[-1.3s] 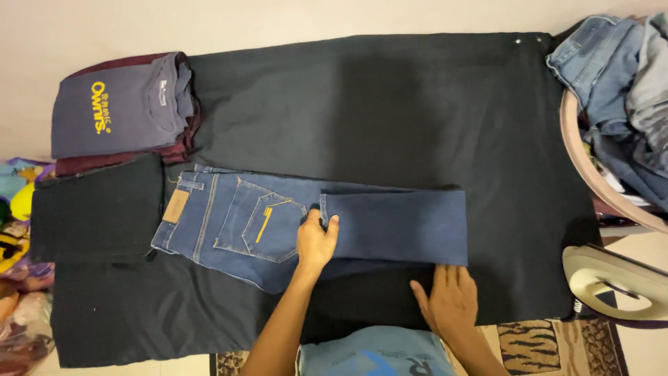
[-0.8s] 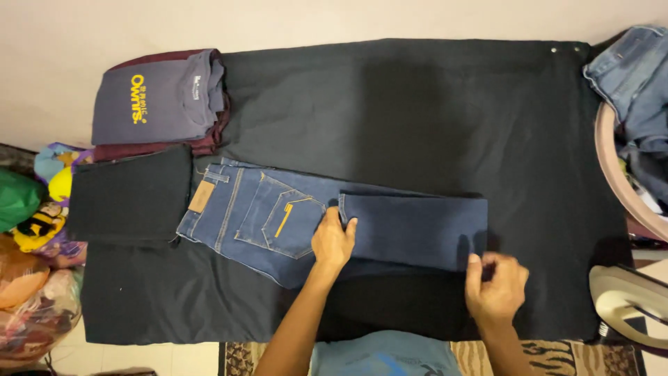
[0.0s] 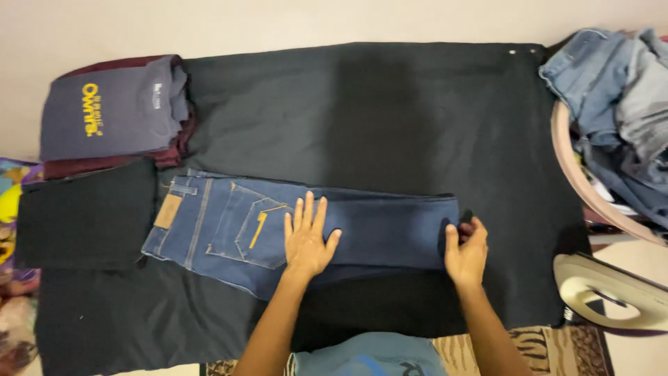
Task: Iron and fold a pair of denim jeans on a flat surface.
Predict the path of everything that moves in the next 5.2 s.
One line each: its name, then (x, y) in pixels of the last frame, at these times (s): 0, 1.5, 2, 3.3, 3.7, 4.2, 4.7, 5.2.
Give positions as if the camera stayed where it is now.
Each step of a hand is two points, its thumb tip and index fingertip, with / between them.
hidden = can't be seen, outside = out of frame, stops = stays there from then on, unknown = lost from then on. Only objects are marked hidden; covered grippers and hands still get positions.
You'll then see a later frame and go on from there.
cream and purple clothes iron: (612, 295) (609, 292) (530, 239) (456, 226) (460, 225) (445, 199) (395, 229) (347, 236)
left hand: (337, 233)/(322, 201) (363, 235)/(346, 200) (351, 234)/(332, 201) (385, 226)/(379, 190) (385, 226)/(379, 191) (372, 230)/(359, 192) (343, 237)/(327, 197) (329, 237)/(322, 204)
right hand: (448, 227)/(473, 219) (593, 301)/(599, 294) (546, 244)/(549, 251) (464, 220)/(482, 225) (472, 216)/(487, 225) (452, 191)/(468, 195) (414, 217)/(435, 218) (376, 225)/(398, 226)

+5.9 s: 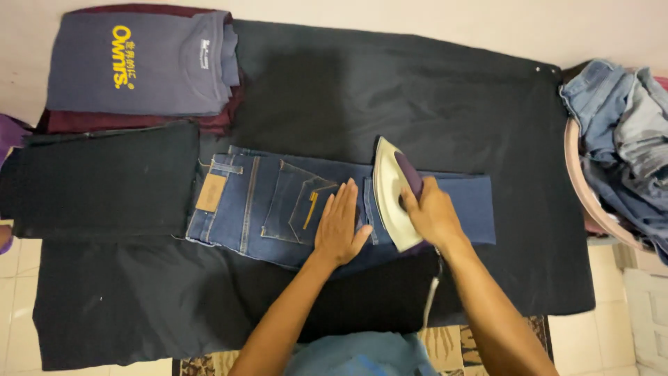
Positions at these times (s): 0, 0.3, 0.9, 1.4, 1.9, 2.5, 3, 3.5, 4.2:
cream and purple clothes iron: (401, 195) (384, 210) (379, 184) (383, 183) (380, 185) (389, 206) (405, 201) (416, 221) (437, 211)
left hand: (371, 227)/(354, 188) (370, 230)/(350, 187) (367, 232)/(348, 188) (366, 227)/(348, 184) (366, 227)/(347, 185) (366, 228)/(348, 186) (368, 223)/(352, 186) (374, 225)/(369, 192) (373, 226)/(369, 193)
right hand: (404, 191)/(419, 192) (391, 203)/(406, 204) (386, 177)/(400, 176) (388, 179)/(402, 178) (381, 176)/(394, 176) (396, 203)/(409, 201) (411, 201)/(426, 197) (419, 219)/(433, 220) (440, 205)/(457, 208)

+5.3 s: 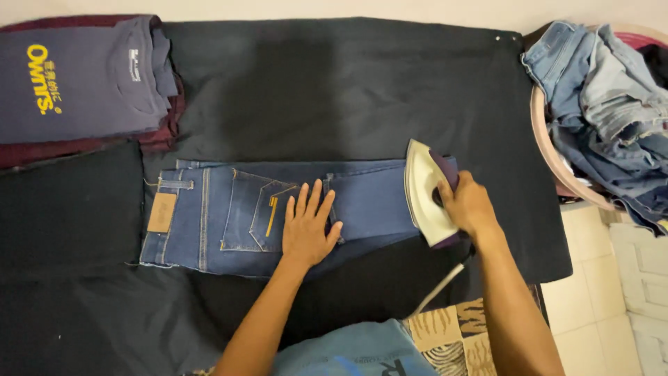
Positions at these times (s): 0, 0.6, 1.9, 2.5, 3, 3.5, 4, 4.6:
dark blue denim jeans: (303, 215) (303, 215) (323, 211) (353, 218) (306, 238) (243, 212) (237, 211) (341, 225)
cream and purple clothes iron: (434, 194) (457, 214) (511, 189) stops
left hand: (338, 224)/(332, 192) (337, 225)/(331, 193) (470, 214)/(454, 198) (480, 198)/(467, 187) (389, 221)/(385, 200) (143, 222)/(143, 218) (150, 225)/(125, 217) (280, 241)/(254, 227)
right hand: (442, 183)/(457, 185) (471, 207)/(484, 206) (547, 186)/(568, 174) (373, 305)/(368, 253) (263, 234)/(281, 211) (232, 341)/(233, 318) (295, 211)/(311, 209) (399, 235)/(419, 222)

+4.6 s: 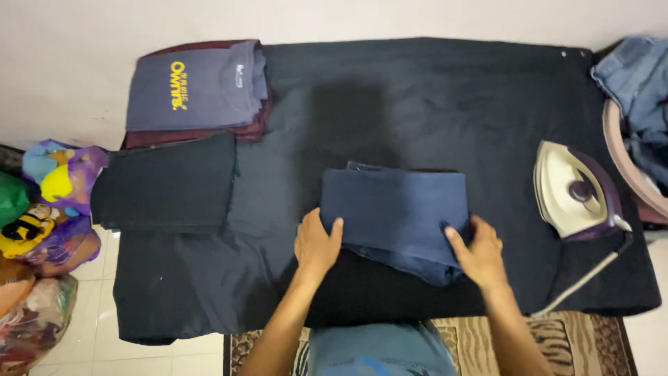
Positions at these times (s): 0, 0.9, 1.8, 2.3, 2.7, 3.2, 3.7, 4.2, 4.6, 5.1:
dark blue denim jeans: (395, 219) (422, 208) (425, 207) (434, 207) stops
cream and purple clothes iron: (576, 192) (576, 192) (576, 192) (576, 192) (578, 200) (493, 198) (512, 220) (516, 198) (520, 207) (527, 244)
left hand: (340, 224)/(319, 213) (366, 213)/(348, 209) (364, 185)/(351, 184) (392, 221)/(372, 191) (393, 220)/(371, 191) (429, 219)/(415, 180) stops
right hand: (451, 231)/(473, 222) (485, 205)/(493, 195) (451, 192)/(470, 171) (605, 180)/outside (589, 187)/(601, 197) (496, 188)/(510, 194) (523, 218)/(535, 223) (527, 189)/(535, 196) (531, 203)/(540, 211) (535, 247)/(541, 252)

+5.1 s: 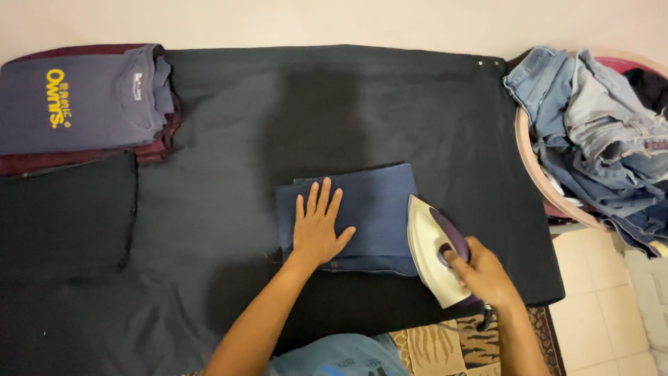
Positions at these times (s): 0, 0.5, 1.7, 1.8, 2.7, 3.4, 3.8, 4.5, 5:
cream and purple clothes iron: (441, 252) (376, 193) (335, 182) (335, 192) (294, 210) (289, 214) (318, 255) (349, 247) (384, 244)
left hand: (352, 230)/(338, 191) (326, 230)/(305, 196) (304, 237)/(286, 213) (303, 237)/(286, 214) (279, 247)/(261, 224) (260, 249)/(252, 222) (251, 246)/(252, 220) (300, 227)/(289, 206) (300, 227)/(290, 205)
right hand: (446, 256)/(452, 259) (377, 189)/(391, 188) (338, 176)/(354, 181) (340, 187)/(358, 191) (298, 209)/(320, 205) (291, 215)/(314, 211) (335, 265)/(341, 250) (371, 260)/(371, 248) (405, 255)/(407, 245)

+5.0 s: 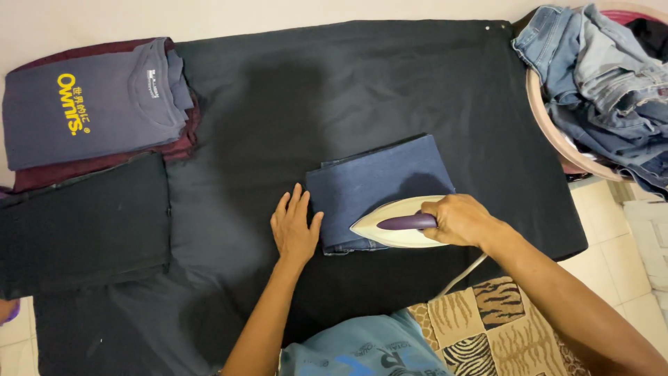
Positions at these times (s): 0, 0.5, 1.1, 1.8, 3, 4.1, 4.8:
dark blue denim jeans: (383, 195) (383, 195) (383, 195) (383, 195) (383, 195) (377, 211) (348, 223)
cream and purple clothes iron: (407, 222) (460, 220) (468, 211) (467, 126) (558, 193) (542, 193) (542, 193)
left hand: (321, 215)/(308, 194) (321, 215)/(308, 194) (400, 198)/(397, 164) (420, 190)/(409, 159) (315, 207)/(285, 209) (320, 211)/(300, 217) (266, 223)/(261, 217)
right hand: (428, 231)/(429, 221) (477, 227)/(482, 221) (478, 208)/(483, 219) (485, 135)/(489, 130) (539, 219)/(552, 209) (473, 204)/(480, 202) (411, 212)/(405, 202)

